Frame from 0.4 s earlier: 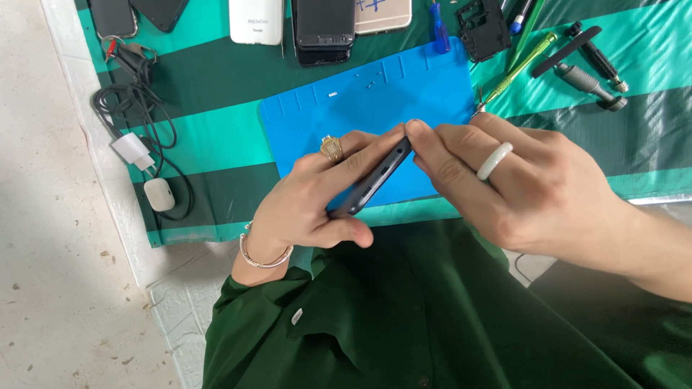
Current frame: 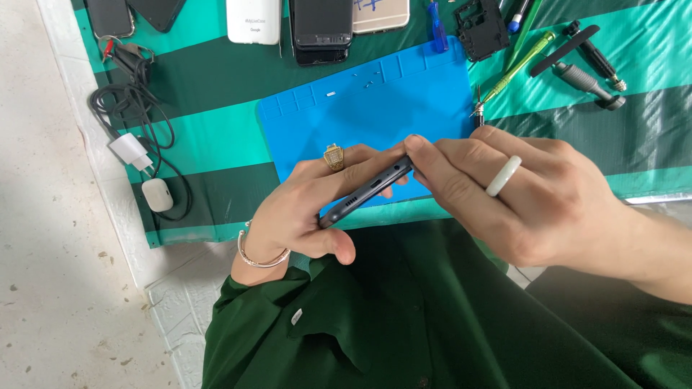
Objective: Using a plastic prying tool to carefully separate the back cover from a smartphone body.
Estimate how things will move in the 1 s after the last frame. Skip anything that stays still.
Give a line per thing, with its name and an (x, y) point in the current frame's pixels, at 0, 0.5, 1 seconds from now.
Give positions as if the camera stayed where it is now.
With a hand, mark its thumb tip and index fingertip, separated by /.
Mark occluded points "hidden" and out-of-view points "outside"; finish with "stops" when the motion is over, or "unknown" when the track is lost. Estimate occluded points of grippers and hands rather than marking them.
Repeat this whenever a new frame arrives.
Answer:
left hand: (348, 259)/(394, 152) (339, 273)/(395, 164) (323, 262)/(391, 151)
right hand: (434, 180)/(420, 142) (432, 197)/(417, 157) (420, 177)/(411, 132)

